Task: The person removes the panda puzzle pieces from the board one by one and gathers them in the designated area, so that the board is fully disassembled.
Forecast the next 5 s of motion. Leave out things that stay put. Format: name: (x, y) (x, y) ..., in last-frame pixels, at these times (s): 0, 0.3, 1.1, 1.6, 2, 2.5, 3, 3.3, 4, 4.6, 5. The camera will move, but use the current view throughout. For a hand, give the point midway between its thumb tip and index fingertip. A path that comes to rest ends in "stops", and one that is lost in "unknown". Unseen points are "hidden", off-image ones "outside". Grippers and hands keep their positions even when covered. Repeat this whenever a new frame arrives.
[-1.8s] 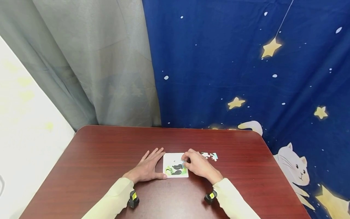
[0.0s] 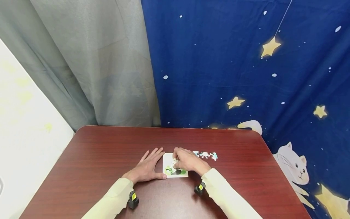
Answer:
black and white panda puzzle piece: (175, 164) (175, 163) (175, 163) (175, 163) (176, 163) (175, 163) (175, 163) (179, 161) (197, 162) (207, 164) (210, 166)
right hand: (171, 164) (171, 163) (170, 164) (170, 165) (170, 165) (170, 162) (170, 159) (175, 156) (192, 157) (203, 159) (206, 162)

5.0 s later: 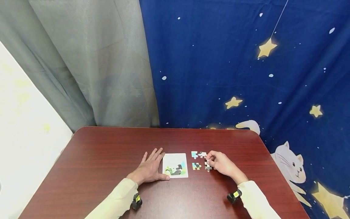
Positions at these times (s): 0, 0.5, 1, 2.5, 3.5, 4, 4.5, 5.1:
blue, black and white puzzle piece: (182, 165) (182, 165) (182, 165) (183, 164) (183, 163) (193, 161) (210, 160) (219, 165)
right hand: (205, 162) (204, 160) (189, 162) (180, 165) (180, 167) (190, 162) (206, 162) (216, 166)

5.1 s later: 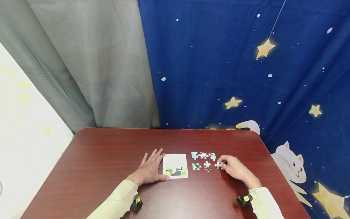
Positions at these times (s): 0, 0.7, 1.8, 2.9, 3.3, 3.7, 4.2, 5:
right hand: (216, 166) (213, 163) (180, 164) (167, 175) (166, 175) (166, 175) (165, 173) (165, 171)

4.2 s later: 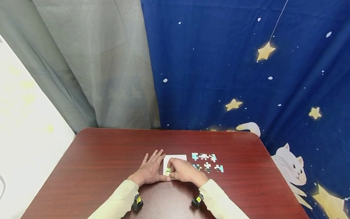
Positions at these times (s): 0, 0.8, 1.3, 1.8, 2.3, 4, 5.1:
light green corner puzzle piece: (168, 172) (170, 170) (170, 171) (174, 172) (184, 176) (198, 183) (198, 183)
right hand: (166, 173) (165, 172) (167, 174) (171, 173) (180, 177) (187, 173) (175, 175)

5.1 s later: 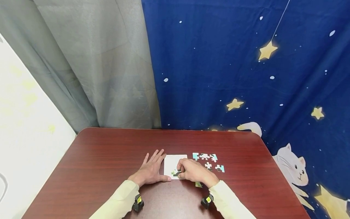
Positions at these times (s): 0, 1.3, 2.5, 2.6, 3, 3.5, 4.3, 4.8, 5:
black and green panda puzzle piece: (177, 173) (178, 173) (203, 183) (205, 182) (210, 181) stops
right hand: (175, 175) (176, 172) (201, 182) (202, 182) (208, 181) (209, 179) (195, 172) (181, 171) (178, 171)

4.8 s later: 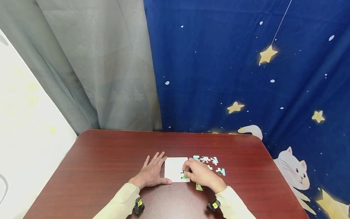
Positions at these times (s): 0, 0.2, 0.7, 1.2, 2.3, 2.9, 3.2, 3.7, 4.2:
green and black corner puzzle piece: (184, 175) (184, 176) (183, 176) (185, 175) (192, 175) (213, 181) (221, 182) (227, 185) hidden
right hand: (182, 173) (179, 173) (178, 175) (179, 174) (187, 173) (209, 178) (217, 180) (222, 183) unknown

